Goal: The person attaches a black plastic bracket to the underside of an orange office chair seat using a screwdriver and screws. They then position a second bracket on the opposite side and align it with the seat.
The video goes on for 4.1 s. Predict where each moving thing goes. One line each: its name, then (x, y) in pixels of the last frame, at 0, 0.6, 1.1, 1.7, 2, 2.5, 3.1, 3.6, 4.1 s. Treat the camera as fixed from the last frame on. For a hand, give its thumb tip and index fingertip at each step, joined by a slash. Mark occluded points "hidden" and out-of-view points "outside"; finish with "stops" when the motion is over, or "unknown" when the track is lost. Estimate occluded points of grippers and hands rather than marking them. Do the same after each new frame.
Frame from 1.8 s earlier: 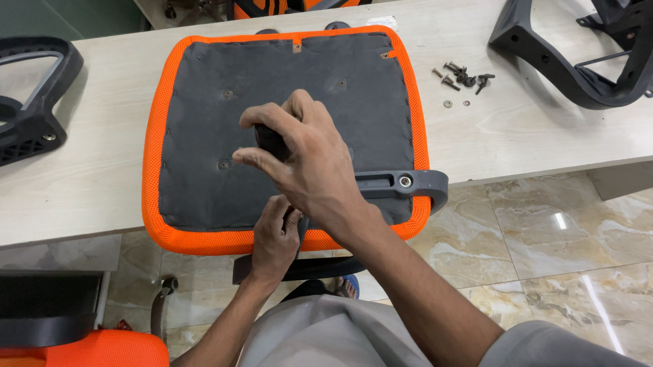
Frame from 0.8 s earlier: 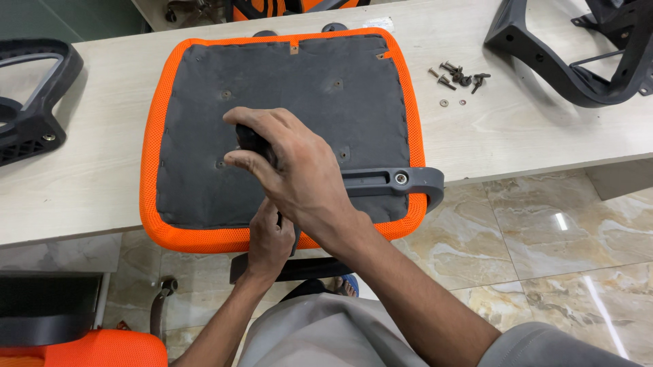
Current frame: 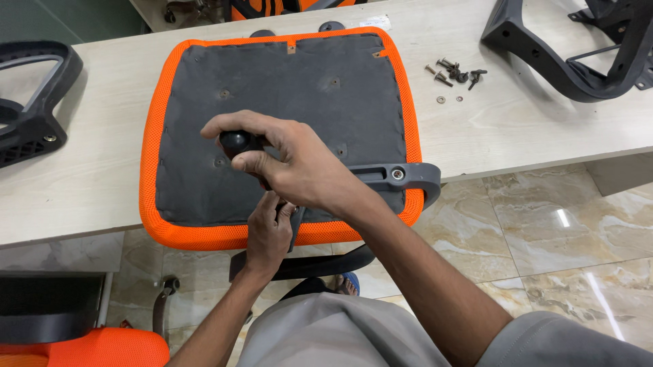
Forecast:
black-handled screwdriver: (249, 159) (253, 139) (271, 141) (264, 139) (261, 149) (269, 149) (250, 153) (265, 187) (259, 175)
left hand: (292, 204)/(289, 192) (297, 203)/(293, 193) (302, 200)/(296, 197) (300, 202)/(297, 200) (301, 204)/(298, 195) (302, 202)/(298, 191) (292, 204)/(290, 195) (291, 210)/(285, 204) (293, 204)/(292, 197)
right hand: (228, 164)/(214, 131) (229, 153)/(223, 117) (257, 143)/(249, 107) (243, 148)/(238, 113) (242, 149)/(232, 118) (251, 151)/(241, 117) (236, 169)/(231, 123) (254, 191)/(253, 148) (242, 182)/(253, 140)

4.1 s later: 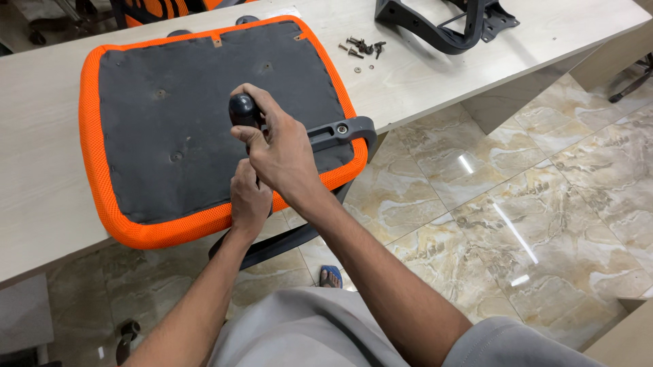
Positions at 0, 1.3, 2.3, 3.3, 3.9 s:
black-handled screwdriver: (248, 122) (252, 115) (392, 120) (422, 96) (412, 64)
left hand: (264, 172)/(262, 165) (266, 166)/(264, 158) (361, 138)/(363, 130) (399, 94)/(399, 86) (389, 82)/(388, 82)
right hand: (235, 131)/(238, 92) (244, 123)/(252, 87) (410, 116)/(416, 106) (437, 106)/(430, 107) (407, 74)/(408, 80)

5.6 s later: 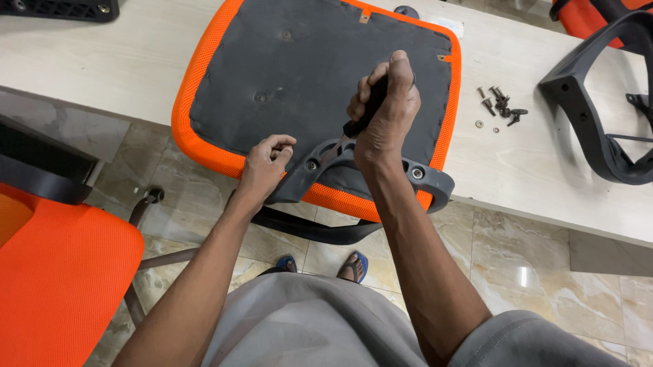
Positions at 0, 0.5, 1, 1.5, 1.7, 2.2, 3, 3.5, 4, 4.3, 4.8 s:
black-handled screwdriver: (362, 117) (345, 121) (337, 117) (313, 118) (318, 119) (295, 123) (306, 116) (288, 146) (285, 120) (292, 114) (285, 119)
left hand: (290, 150)/(293, 143) (297, 155)/(300, 147) (309, 155)/(312, 142) (322, 169)/(319, 164) (321, 168)/(320, 162) (320, 169)/(321, 164) (309, 165)/(314, 163) (323, 168)/(317, 167) (317, 168)/(314, 165) (311, 163)/(308, 162) (319, 168)/(316, 164)
right hand: (399, 57)/(376, 84) (371, 54)/(359, 84) (337, 62)/(337, 76) (311, 64)/(300, 99) (320, 65)/(307, 97) (271, 75)/(280, 117) (296, 50)/(293, 108) (242, 116)/(276, 152) (262, 64)/(282, 120) (277, 55)/(276, 111) (261, 59)/(275, 116)

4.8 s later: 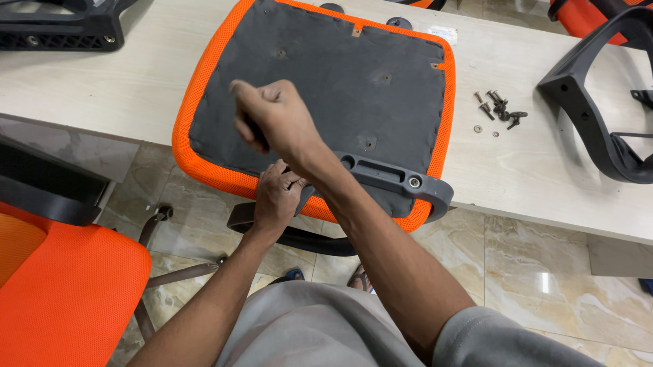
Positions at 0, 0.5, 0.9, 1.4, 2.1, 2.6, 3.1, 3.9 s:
black-handled screwdriver: (260, 138) (280, 131) (292, 126) (253, 140) (280, 136) (291, 125) (274, 117) (278, 126)
right hand: (232, 82)/(250, 135) (249, 73)/(260, 122) (278, 50)/(281, 103) (217, 82)/(231, 129) (247, 81)/(267, 136) (272, 57)/(276, 112) (264, 57)/(267, 111) (262, 63)/(264, 118)

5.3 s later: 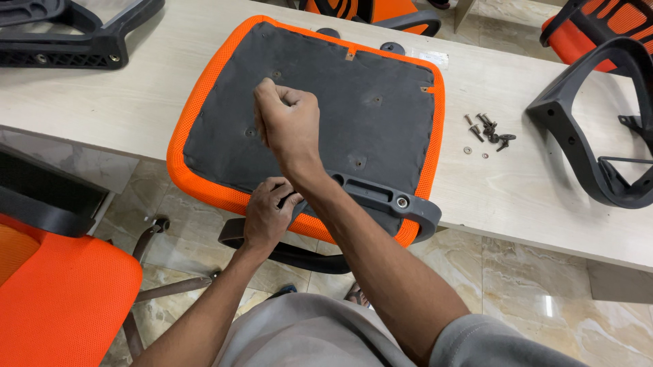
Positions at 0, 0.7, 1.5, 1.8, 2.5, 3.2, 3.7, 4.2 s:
black-handled screwdriver: (273, 138) (273, 140) (274, 147) (274, 140) (288, 146) (278, 158) (270, 138) (291, 149)
right hand: (263, 83)/(264, 123) (251, 82)/(258, 124) (254, 103)/(264, 135) (262, 95)/(267, 129) (280, 93)/(279, 129) (242, 94)/(258, 135) (261, 79)/(259, 118) (303, 73)/(300, 106)

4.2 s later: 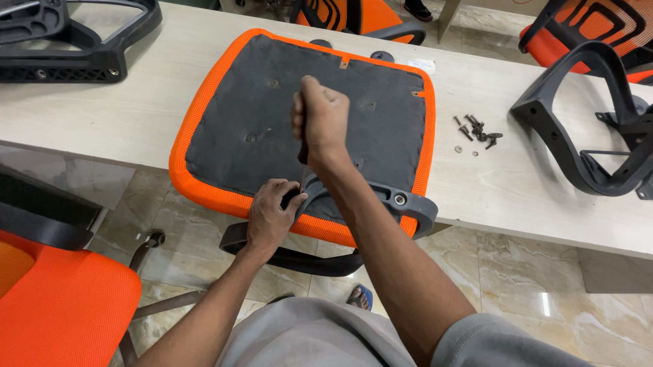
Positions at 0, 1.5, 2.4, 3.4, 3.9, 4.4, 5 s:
black-handled screwdriver: (304, 141) (445, 156) (456, 154) stops
orange chair seat with black bracket: (305, 135) (305, 135) (305, 135) (260, 141) (265, 139) (255, 142) (246, 149)
left hand: (306, 196)/(296, 188) (384, 216)/(376, 194) (332, 222)/(314, 235) (258, 226)/(249, 249) (242, 224)/(235, 239) (219, 235)/(218, 247) (195, 230)/(203, 242)
right hand: (305, 79)/(302, 109) (433, 169)/(443, 169) (430, 175)/(421, 187) (324, 215)/(341, 222) (328, 206)/(336, 229) (338, 106)/(363, 109) (327, 105)/(355, 122)

